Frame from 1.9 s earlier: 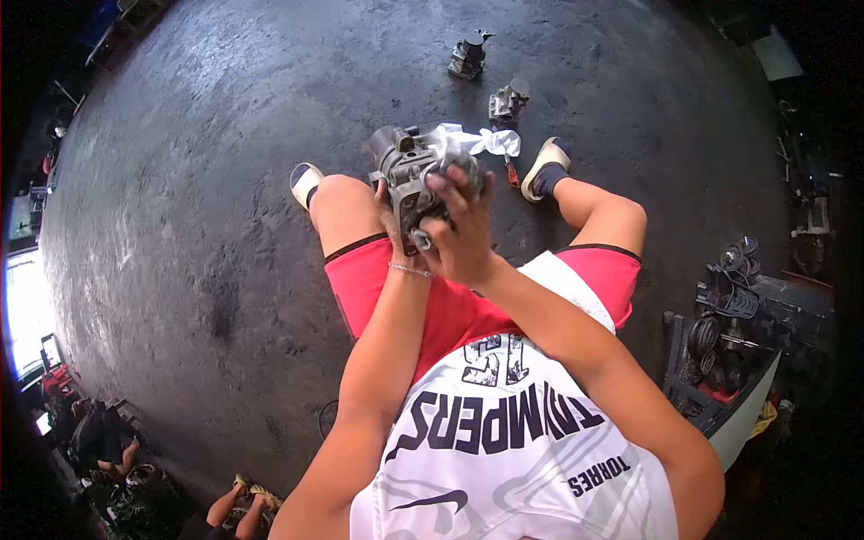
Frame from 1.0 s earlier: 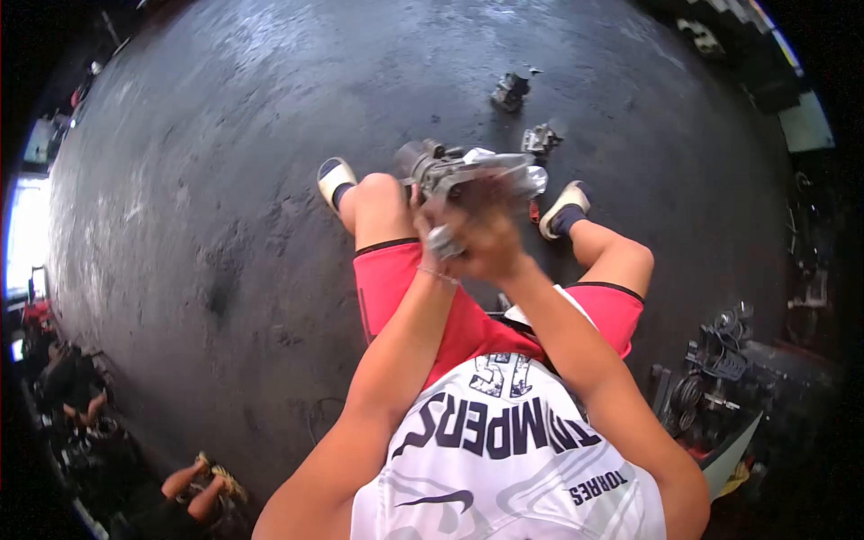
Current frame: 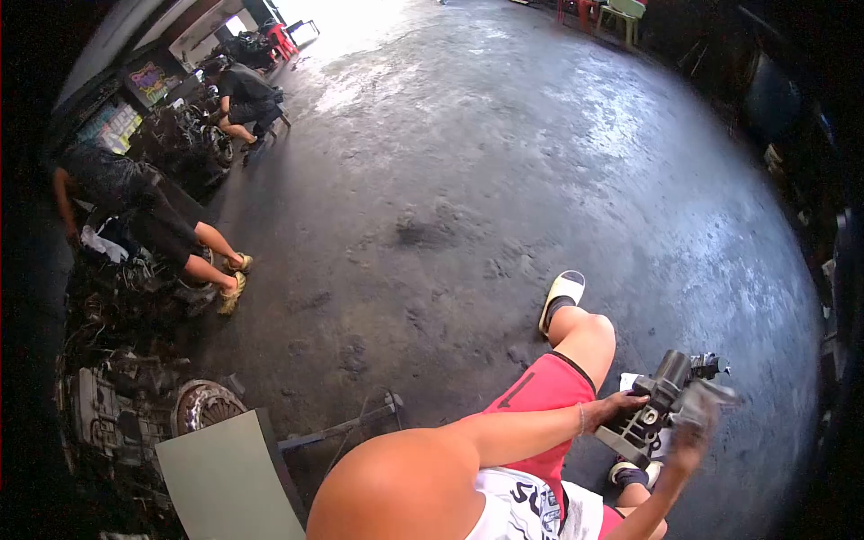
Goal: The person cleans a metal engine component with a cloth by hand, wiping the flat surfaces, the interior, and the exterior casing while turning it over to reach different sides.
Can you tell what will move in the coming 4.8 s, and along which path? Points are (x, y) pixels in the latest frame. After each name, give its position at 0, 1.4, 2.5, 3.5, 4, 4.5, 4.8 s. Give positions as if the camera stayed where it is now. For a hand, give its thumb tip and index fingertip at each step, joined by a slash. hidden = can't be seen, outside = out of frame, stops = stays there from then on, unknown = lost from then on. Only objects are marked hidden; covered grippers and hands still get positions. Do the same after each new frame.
darker metal engine valve housing: (649, 408) (637, 436) (630, 419) (623, 434) (621, 446) (625, 422) (642, 432)
stained gray rag: (702, 405) (668, 395) (646, 432) (673, 433) (667, 448) (682, 420) (680, 415)
left hand: (646, 397)/(658, 403) (651, 421)/(649, 430) (628, 428)/(629, 372) (616, 380)/(636, 402) (615, 385)/(632, 406) stops
right hand: (671, 435)/(687, 414) (689, 406)/(681, 393) (668, 429)/(655, 415) (674, 440)/(682, 427) (686, 441)/(666, 440) (664, 450)/(677, 422) (695, 437)/(694, 426)

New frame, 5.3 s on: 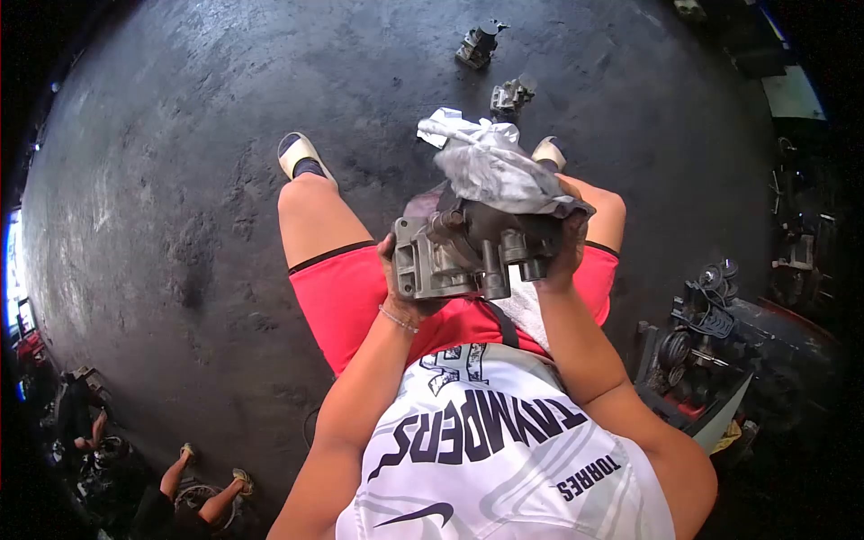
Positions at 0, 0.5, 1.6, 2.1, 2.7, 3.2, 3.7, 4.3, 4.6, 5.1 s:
darker metal engine valve housing: (473, 250) (478, 239) (474, 226) (510, 278) (691, 363) (653, 311) (689, 324) (651, 265) (632, 167) (602, 128)
stained gray rag: (506, 180) (537, 192) (530, 174) (632, 305) (769, 400) (740, 328) (709, 306) (671, 256) (647, 171) (604, 142)
left hand: (383, 234)/(431, 212) (401, 221)/(436, 199) (399, 198)/(437, 187) (596, 215)/(602, 188) (671, 335)/(670, 349) (618, 333)/(649, 308) (612, 143)/(601, 146) (341, 189)/(328, 182) (362, 208)/(343, 199) (475, 215)/(459, 210)
right hand: (568, 225)/(538, 185) (554, 238)/(544, 185) (537, 214)/(544, 185) (567, 391)/(631, 298) (754, 423)/(774, 380) (714, 365)/(736, 307) (698, 321)/(715, 302) (668, 257)/(679, 251) (643, 169)/(659, 170) (614, 121)/(632, 130)

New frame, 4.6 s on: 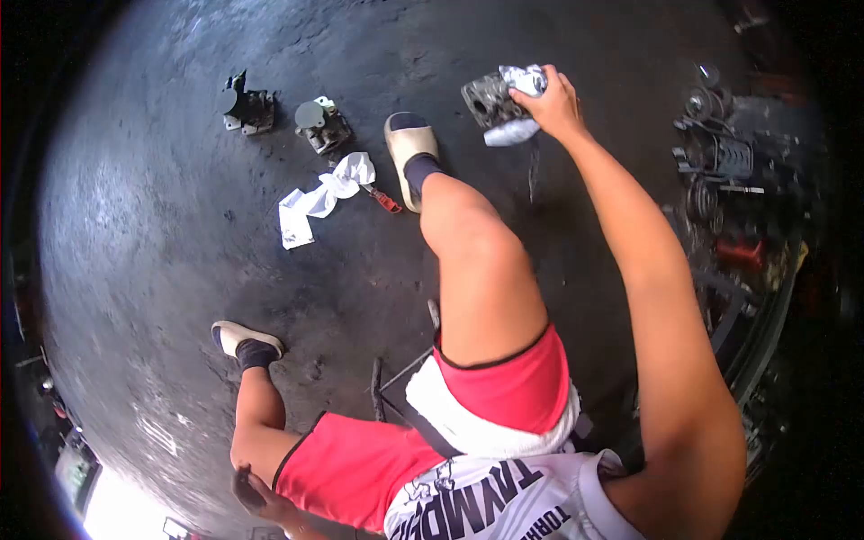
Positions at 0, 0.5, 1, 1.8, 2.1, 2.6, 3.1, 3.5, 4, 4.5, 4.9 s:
darker metal engine valve housing: (497, 100) (437, 55) stops
lighter metal engine valve housing: (323, 126) (323, 126) (323, 126) (323, 126) (323, 126) (321, 125) (313, 186) (334, 415) (325, 412) (340, 426) (349, 414)
stained gray rag: (522, 88) (455, 71) (492, 51) (286, 270) (245, 318) (299, 109) (275, 167) (204, 419) hidden (245, 426) (211, 363)
left hand: (251, 475)/(241, 468) (309, 428)/(301, 419) (313, 400)/(312, 395) (261, 330)/(280, 298) (300, 344)/(289, 318) (278, 349)/(265, 318) (258, 331)/(251, 312) (256, 463)/(281, 407) (280, 501)/(284, 439) (296, 512)/(276, 442) (319, 509)/(274, 427)
right hand: (514, 93)/(541, 69) (444, 36)/(478, 25) (515, 31)/(530, 28) (321, 259)/(314, 233) (252, 334)/(248, 302) (300, 121)/(303, 94) (295, 189)/(280, 153) (238, 479)/(190, 427) unknown

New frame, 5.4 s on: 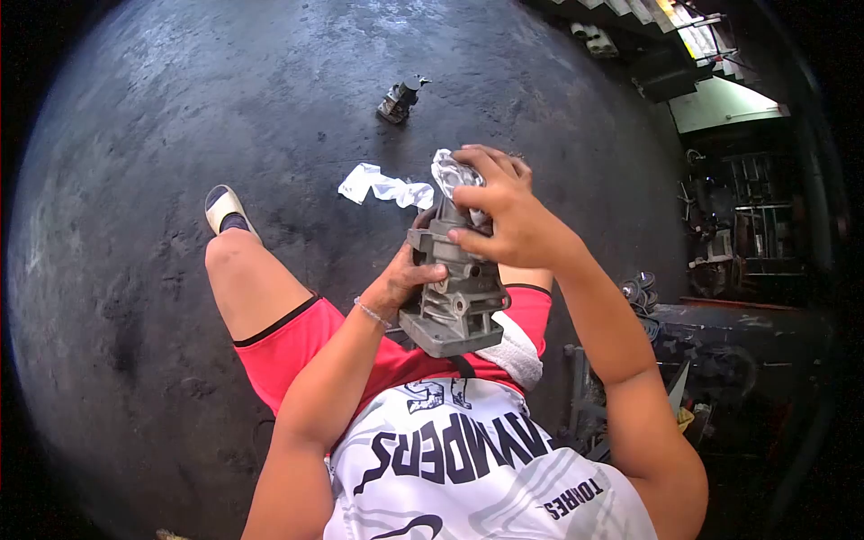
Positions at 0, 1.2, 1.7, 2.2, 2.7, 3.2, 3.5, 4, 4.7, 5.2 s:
lighter metal engine valve housing: (456, 270) (425, 250) (447, 269) (353, 270) (334, 277) (350, 254) (374, 243) (373, 231) (361, 248) (370, 235)
stained gray rag: (456, 175) (379, 183) (484, 190) (460, 127) (414, 135) stops
long white cloth: (385, 188) (385, 188) (385, 188) (385, 188) (385, 188) (401, 176) (500, 139) (412, 32) (308, 209) (458, 65)
left hand: (449, 277)/(448, 209) (395, 234)/(423, 215) (442, 261)/(437, 223) (335, 266)/(344, 258) (334, 255)/(349, 263) (322, 254)/(353, 252) (328, 240)/(366, 230) (343, 232)/(371, 218) (343, 234)/(364, 211) (363, 241)/(362, 191)
right hand: (459, 230)/(470, 198) (421, 166)/(432, 150) (529, 141)/(527, 134) (483, 110)/(479, 107) (427, 175)/(433, 163) (441, 189)/(445, 178) (544, 100)/(522, 111) unknown

